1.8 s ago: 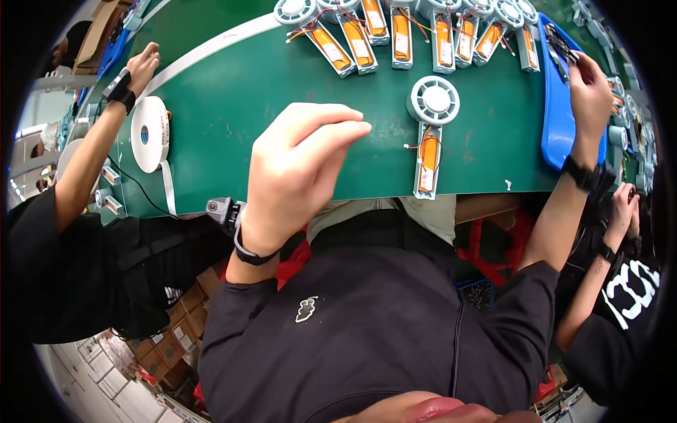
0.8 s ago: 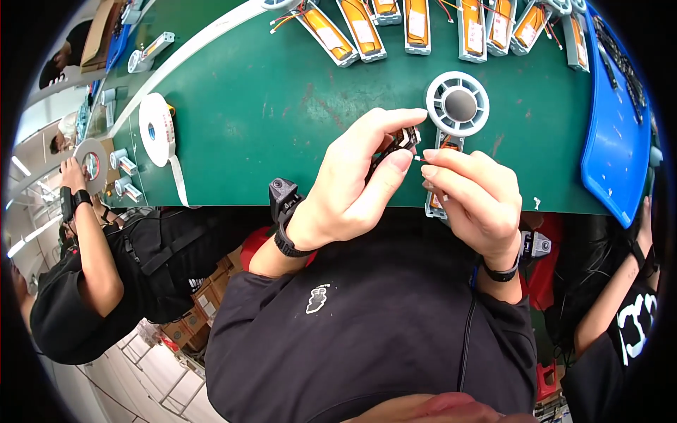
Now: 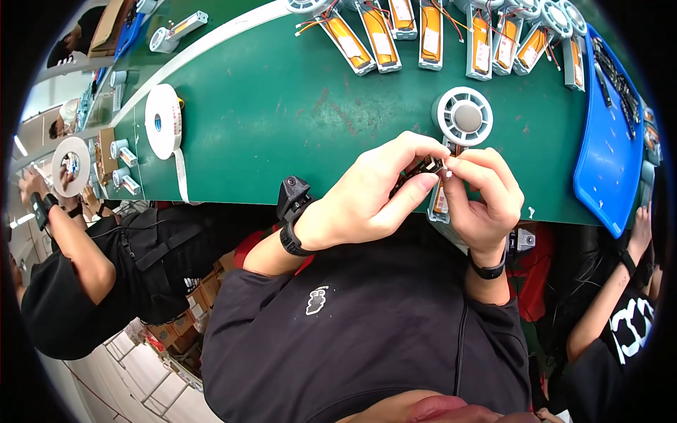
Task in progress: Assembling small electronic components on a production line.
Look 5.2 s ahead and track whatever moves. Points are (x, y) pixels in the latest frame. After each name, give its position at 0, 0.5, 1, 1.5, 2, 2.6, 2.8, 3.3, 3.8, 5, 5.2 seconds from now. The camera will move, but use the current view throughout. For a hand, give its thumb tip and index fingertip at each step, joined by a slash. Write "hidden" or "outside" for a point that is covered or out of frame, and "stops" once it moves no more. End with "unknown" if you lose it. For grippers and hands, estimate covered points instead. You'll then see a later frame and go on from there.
light blue handheld fan with orange battery: (455, 148) (467, 153) (469, 155) (469, 152) (471, 153) (467, 162) (466, 162) (469, 166) (470, 158) stops
narrow black circuit board: (421, 169) (433, 175) (435, 175) (437, 177) (450, 177) (443, 152) (446, 150) (450, 160) (448, 155) (440, 169) (444, 168)
left hand: (425, 178)/(442, 154) (440, 183)/(455, 164) (441, 187)/(452, 169) (437, 184)/(453, 168) (444, 185)/(466, 164) (434, 160)/(470, 146) (438, 159)/(475, 147) (446, 167)/(479, 154) (450, 164)/(479, 150) (440, 200)/(458, 157) (445, 195)/(461, 153)
right hand: (446, 168)/(449, 160) (456, 169)/(460, 168) (455, 173)/(462, 173) (448, 171)/(464, 171) (465, 172)/(489, 158) (475, 160)/(478, 147) (476, 158)/(473, 143) (469, 166)/(467, 148) (457, 165)/(468, 150) (466, 169)/(470, 162) (468, 167)/(474, 163)

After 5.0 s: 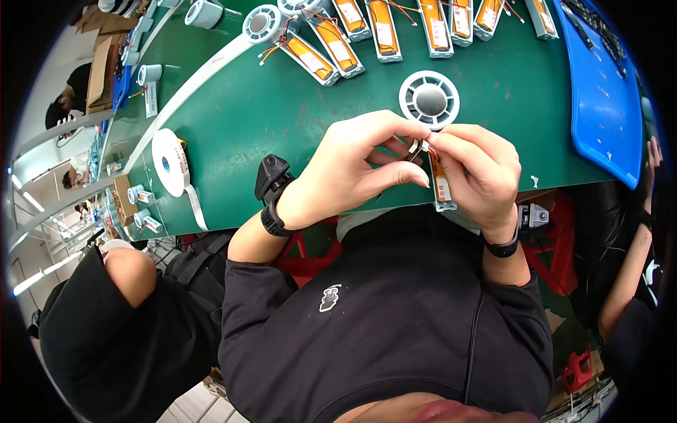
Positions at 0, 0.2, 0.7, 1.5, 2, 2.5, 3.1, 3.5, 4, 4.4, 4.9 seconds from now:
light blue handheld fan with orange battery: (435, 135) (437, 131) (436, 134) (444, 134) (451, 143) (457, 138) (458, 128) (464, 118) (467, 119) (461, 150) outside
narrow black circuit board: (410, 150) (414, 147) (420, 157) (478, 160) (479, 129) (477, 140) (486, 146) (494, 140) (492, 138) (483, 173) outside
left hand: (418, 180)/(425, 134) (422, 174)/(427, 129) (419, 183)/(428, 146) (436, 172)/(454, 125) (445, 141)/(447, 132) (451, 136)/(451, 128) (442, 145)/(444, 124) (457, 139)/(450, 129) (455, 141)/(442, 133) (428, 149)/(424, 143) outside
right hand: (437, 144)/(434, 135) (439, 142)/(439, 135) (431, 147)/(446, 141) (457, 174)/(471, 167) (478, 138)/(481, 124) (472, 148)/(468, 122) (477, 156)/(478, 124) (481, 148)/(486, 125) (499, 147)/(485, 121) (514, 144)/(501, 131) (510, 138)/(503, 135)

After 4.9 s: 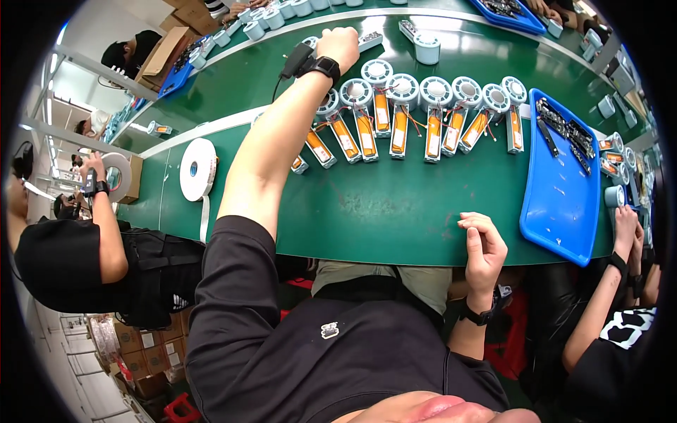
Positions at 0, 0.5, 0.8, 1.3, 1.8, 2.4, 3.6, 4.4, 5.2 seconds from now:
light blue handheld fan with orange battery: (354, 44) (370, 47) (370, 47) (370, 47) (370, 47) (370, 47) (370, 47) (370, 47) hidden
narrow black circuit board: (369, 39) (387, 38) (387, 38) hidden hidden hidden hidden hidden hidden
light blue handheld fan with orange battery: (308, 47) (325, 64) (318, 76) (434, 215) (433, 216) (426, 218) (426, 218) (429, 215) (436, 222)
narrow black circuit board: hidden (551, 143) (551, 143) (551, 147) (374, 223) (388, 219) (407, 234) (404, 218) (403, 208)
left hand: (351, 43)/(352, 39) (320, 59)/(317, 40) (300, 66)/(277, 32) (434, 234)/(455, 180) (393, 233)/(397, 195) (395, 229)/(410, 206) (413, 239)/(418, 231) (411, 223)/(422, 204) (409, 225)/(422, 209)
right hand: (469, 227)/(464, 225) (468, 228)/(461, 227) (538, 197)/(530, 192) (548, 152)/(556, 158) (415, 248)/(426, 233) (410, 226)/(410, 214) (415, 232)/(432, 221) (432, 215)/(433, 212) (428, 219)/(424, 208)

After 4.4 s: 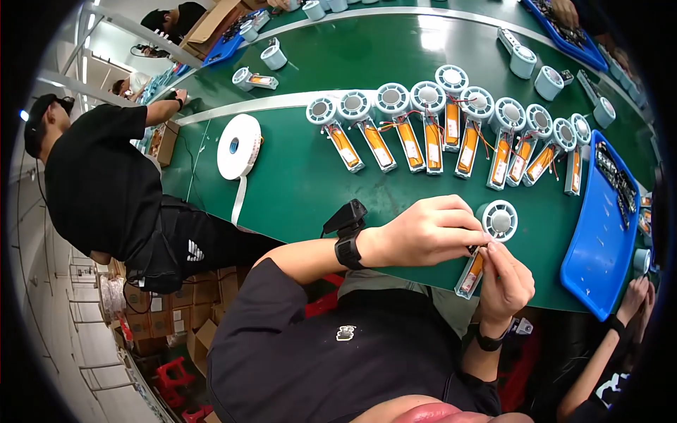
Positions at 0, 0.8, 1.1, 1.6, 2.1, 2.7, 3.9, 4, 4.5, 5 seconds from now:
narrow black circuit board: (470, 249) (469, 236) (468, 238) (467, 237) (464, 234) (461, 230) (464, 207) (464, 204) (463, 202) (470, 195)
right hand: (491, 246)/(493, 244) (485, 249)/(485, 238) (482, 252)/(483, 244) (478, 258)/(479, 245) (483, 256)/(481, 248) (471, 255)/(480, 243) (481, 242)/(482, 231) (481, 241)/(480, 230) (478, 247)/(487, 221) (481, 255)/(496, 226)

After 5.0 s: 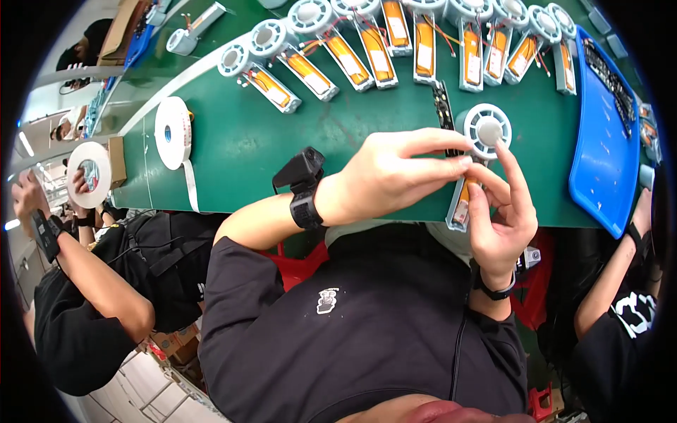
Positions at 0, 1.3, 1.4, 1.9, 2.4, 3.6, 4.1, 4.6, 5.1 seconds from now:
light blue handheld fan with orange battery: (475, 163) (489, 141) (485, 145) (482, 147) (489, 147) (484, 146) (489, 152) (491, 130) (494, 133)
narrow black circuit board: (445, 116) (508, 183) (510, 182) (519, 144) (511, 165) (505, 166) (501, 165) (508, 155) (509, 158)
left hand: (449, 175)/(473, 159) (488, 153)/(499, 142) (489, 154)/(498, 142) (492, 154)/(492, 148) (484, 164)/(484, 156) (463, 149)/(473, 146) (470, 161)/(467, 153) (403, 177)/(411, 168) (423, 177)/(424, 155)
right hand: (474, 185)/(487, 146) (490, 191)/(509, 192) (489, 191)/(507, 191) (518, 164)/(520, 146) (504, 180)/(503, 155) (499, 170)/(509, 145) (500, 165)/(497, 141) (511, 165)/(508, 135) (514, 162)/(511, 134)

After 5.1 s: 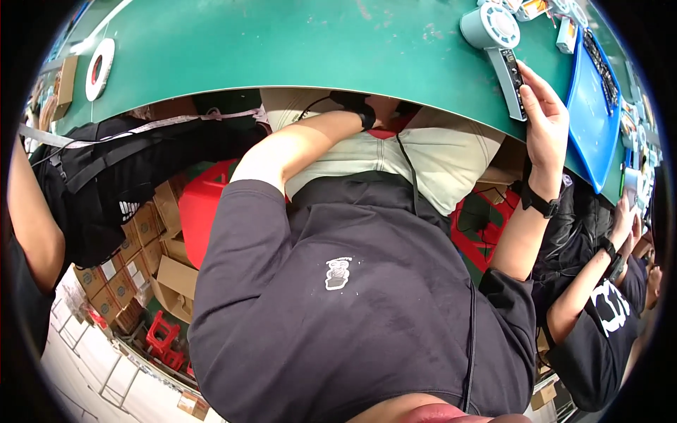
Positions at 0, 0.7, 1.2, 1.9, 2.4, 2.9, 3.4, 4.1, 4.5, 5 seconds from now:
light blue handheld fan with orange battery: (501, 57) (501, 50) (527, 54) (585, 71) (546, 53) (490, 58) (498, 73) hidden hidden hidden
narrow black circuit board: (514, 82) (517, 77) (515, 72) (511, 62) (511, 73) (514, 76) (535, 83) hidden hidden hidden
left hand: (397, 118)/(401, 97) (365, 117)/(373, 101) (356, 121)/(360, 107) (362, 106)/(361, 92) (381, 111)/(382, 99) (443, 182)/(461, 156) (477, 95)/(491, 92) unknown

